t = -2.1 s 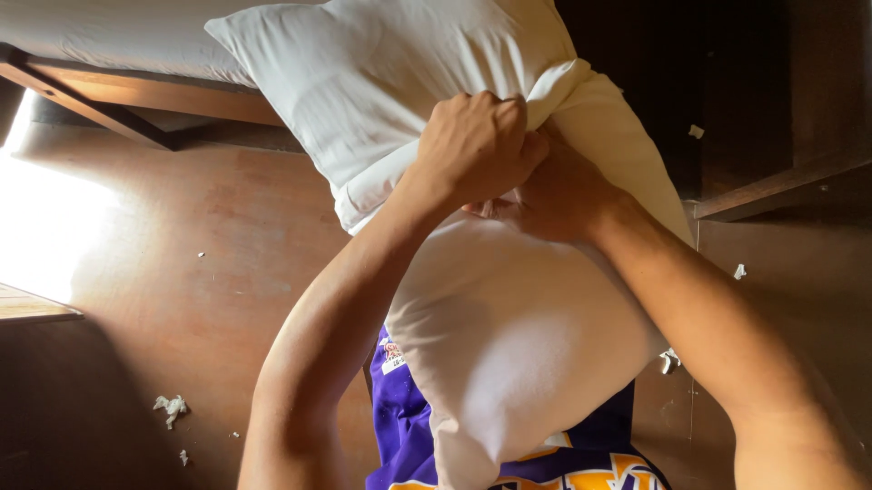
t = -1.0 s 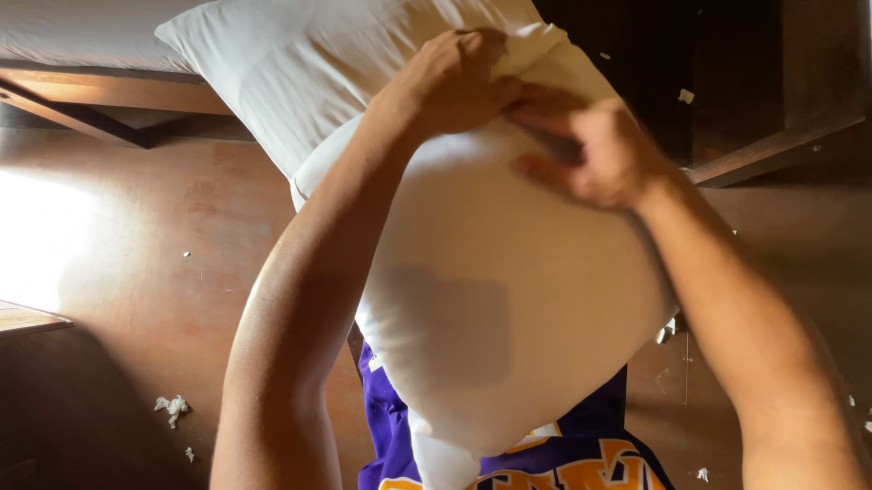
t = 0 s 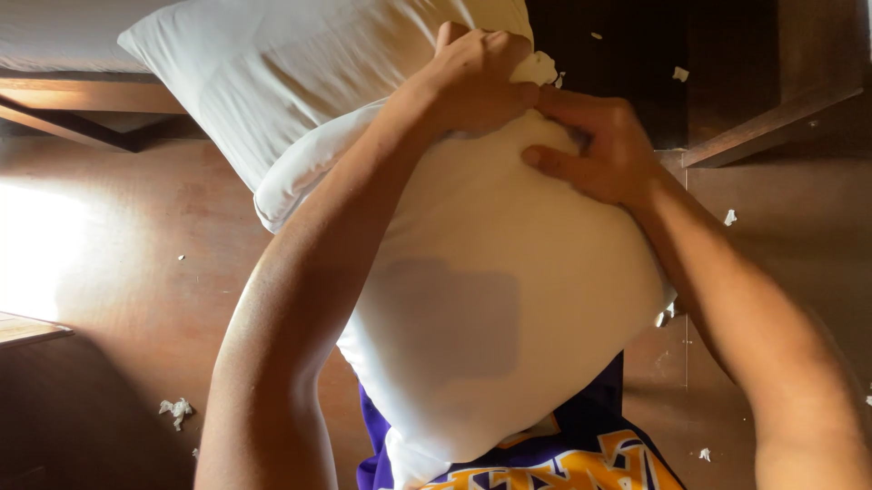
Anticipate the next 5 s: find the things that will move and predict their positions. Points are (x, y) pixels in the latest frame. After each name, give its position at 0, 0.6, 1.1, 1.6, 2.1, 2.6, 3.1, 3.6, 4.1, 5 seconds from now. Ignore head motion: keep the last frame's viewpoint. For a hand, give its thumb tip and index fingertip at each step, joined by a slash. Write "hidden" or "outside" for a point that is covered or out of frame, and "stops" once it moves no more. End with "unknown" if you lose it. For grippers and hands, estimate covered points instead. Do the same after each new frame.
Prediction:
white pillow: (484, 259) (476, 255) (464, 250) (460, 259) (455, 278) (441, 261) (439, 273) (444, 286) (430, 276) (434, 267)
off-white pillowcase: (320, 75) (317, 73) (314, 75) (320, 80) (336, 86) (333, 68) (315, 82) (322, 92) (321, 87) (330, 97)
left hand: (527, 93)/(512, 78) (548, 114)/(527, 115) (516, 58)/(482, 67) (479, 88)/(465, 66) (483, 135)/(453, 144) (354, 118)/(328, 145) (346, 154)/(350, 158) (319, 179)/(319, 193) (249, 204)/(274, 208) (266, 219)/(291, 218)
right hand: (536, 156)/(531, 103) (542, 171)/(526, 143) (526, 213)/(519, 115) (497, 211)/(501, 114) (457, 228)/(460, 165) (460, 240)/(440, 149) (403, 241)/(394, 147) (380, 279)/(429, 219) (363, 290)/(334, 204) (353, 321)/(321, 281)

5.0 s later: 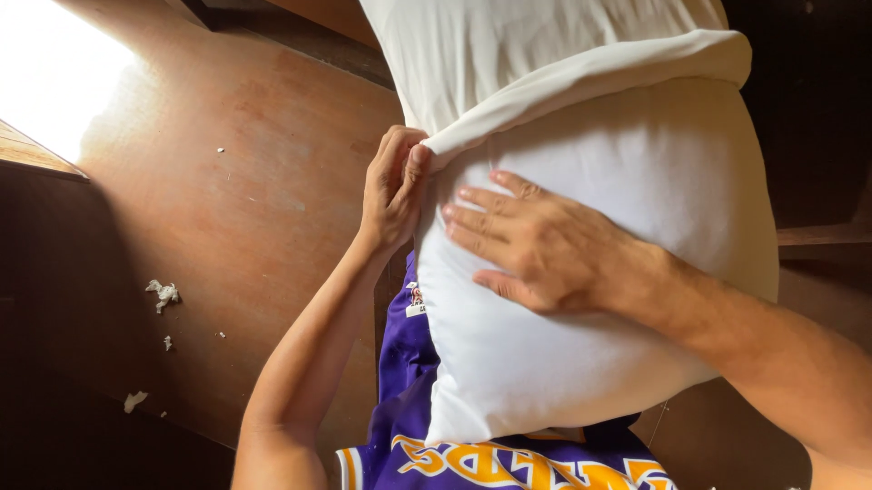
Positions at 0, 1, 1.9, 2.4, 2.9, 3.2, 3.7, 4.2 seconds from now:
white pillow: (579, 252) (582, 275) (598, 269) (597, 267) (590, 260) (592, 265) (579, 267) (599, 256)
off-white pillowcase: (545, 48) (548, 38) (515, 16) (542, 18) (521, 23) (515, 24) (511, 30) (525, 25)
left hand: (425, 149)/(436, 156) (517, 170)/(509, 142) (615, 102)/(608, 46) (651, 134)/(647, 123) (679, 119)/(665, 108) (681, 127)/(654, 117) (704, 129)/(687, 124) (707, 115)/(698, 86)
right hand: (476, 278)/(452, 229) (517, 230)/(564, 219) (535, 216)/(566, 130) (584, 186)/(600, 127) (633, 193)/(667, 127) (641, 188)/(662, 125) (667, 198)/(684, 129) (743, 184)/(757, 134)

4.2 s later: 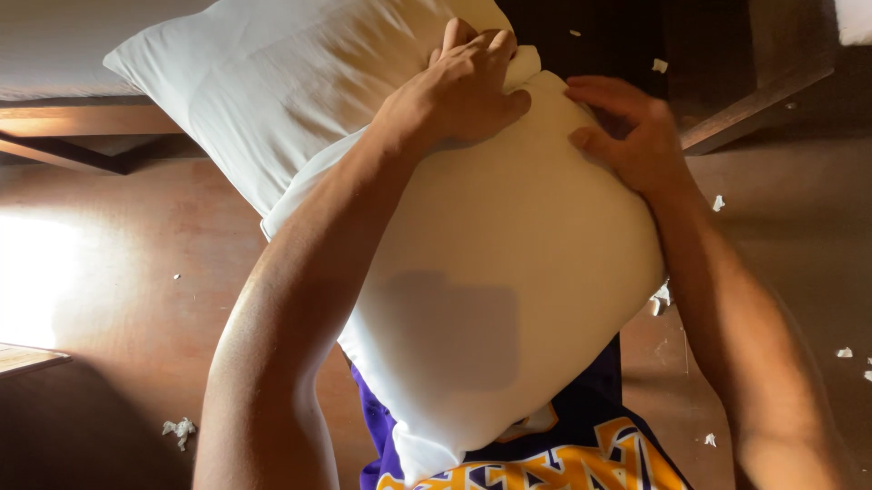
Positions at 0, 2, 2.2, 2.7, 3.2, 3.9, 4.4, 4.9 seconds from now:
white pillow: (484, 259) (610, 135) (543, 174) (422, 236) (416, 266) (413, 277) (412, 280) (395, 267)
off-white pillowcase: (313, 88) hidden (372, 147) (247, 90) (241, 120) (249, 132) (230, 147) (186, 153)
right hand: (577, 146)/(568, 97) (724, 218)/(796, 207) (662, 254)/(670, 225) (431, 415)/(386, 249) (301, 257)/(356, 205) (300, 275)/(308, 218) (320, 264)/(317, 199) (324, 283)/(330, 167)

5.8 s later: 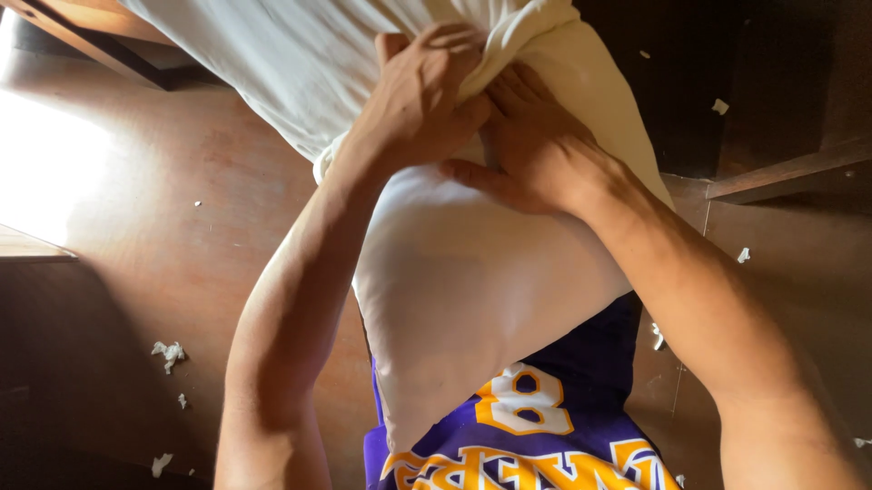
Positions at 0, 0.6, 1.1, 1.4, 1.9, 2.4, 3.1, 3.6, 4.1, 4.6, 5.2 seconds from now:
white pillow: (490, 231) (493, 228) (490, 239) (491, 232) (505, 251) (504, 247) (507, 262) (499, 279) (505, 267) (507, 264) (505, 257)
off-white pillowcase: (327, 61) (314, 51) (344, 52) (327, 56) (375, 60) (401, 57) (414, 55) (415, 66) (403, 60) (416, 67) (394, 64)
left hand: (474, 103)/(480, 67) (492, 59)/(471, 48) (518, 99)/(508, 92) (496, 98)/(484, 47) (533, 121)/(562, 60) (567, 80)/(554, 58) (592, 120)/(578, 109) (549, 133)/(552, 117) (565, 113)/(574, 64) (601, 131)/(600, 114) (570, 87)/(552, 62)
right hand: (449, 171)/(460, 100) (477, 183)/(500, 94) (480, 163)/(475, 112) (551, 128)/(570, 75) (602, 162)/(643, 146) (595, 186)/(624, 110) (561, 183)/(572, 129) (518, 223)/(536, 167) (565, 219)/(592, 134) (612, 203)/(598, 133) (565, 248)/(572, 149)

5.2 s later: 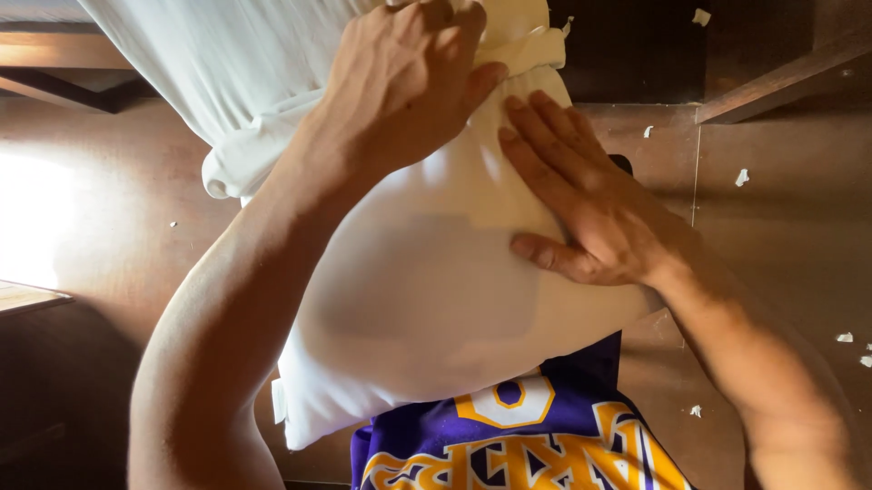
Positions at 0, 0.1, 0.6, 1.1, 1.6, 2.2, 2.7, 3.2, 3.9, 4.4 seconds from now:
white pillow: (450, 259) (447, 261) (432, 260) (426, 287) (411, 262) (416, 267) (410, 266) (428, 262) (457, 263) (448, 263)
off-white pillowcase: (293, 68) (303, 71) (342, 45) (352, 95) (337, 82) (340, 90) (379, 81) (422, 63) (393, 75) (401, 64)
left hand: (494, 63)/(468, 39) (491, 59)/(466, 70) (422, 104)/(392, 77) (440, 179)/(408, 158) (311, 169)/(286, 146) (318, 206)/(294, 170) (332, 193)/(273, 146) (335, 164)/(302, 117) (317, 183)/(320, 189) (374, 179)/(375, 149)
right hand: (511, 241)/(503, 134) (486, 251)/(479, 134) (484, 225)/(483, 120) (417, 227)/(448, 187) (412, 273)/(379, 210) (352, 246)/(379, 178) (356, 288)/(358, 177) (373, 283)/(390, 167) (351, 225)/(419, 198) (378, 273)/(455, 247)

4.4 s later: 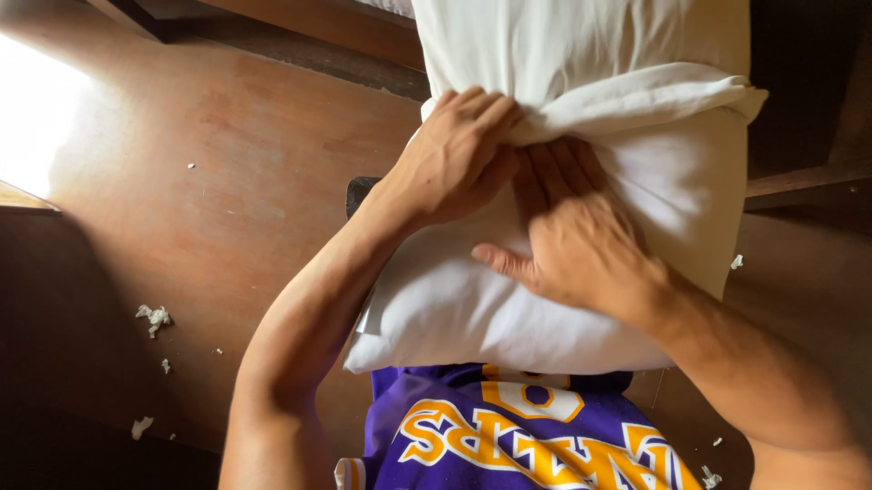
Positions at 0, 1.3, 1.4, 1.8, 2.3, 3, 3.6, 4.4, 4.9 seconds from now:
white pillow: (552, 252) (562, 258) (564, 258) (562, 272) (577, 264) (576, 265) (573, 262) (570, 272) (595, 257)
off-white pillowcase: (579, 54) (583, 37) (584, 39) (590, 52) (585, 50) (570, 57) (552, 56) (546, 63) (561, 39)
left hand: (505, 156)/(518, 127) (595, 146)/(597, 122) (604, 138)/(611, 120) (604, 197)/(620, 178) (634, 152)/(667, 121) (697, 176)/(702, 156) (721, 147)/(719, 105) (708, 169)/(738, 158) (830, 107)/(787, 126)
right hand: (480, 247)/(545, 240) (542, 239)/(579, 154) (560, 245)/(611, 164) (590, 219)/(607, 150) (693, 242)/(705, 172) (652, 229)/(652, 170) (711, 213)/(707, 150) (683, 245)/(693, 193) (705, 239)/(716, 193)

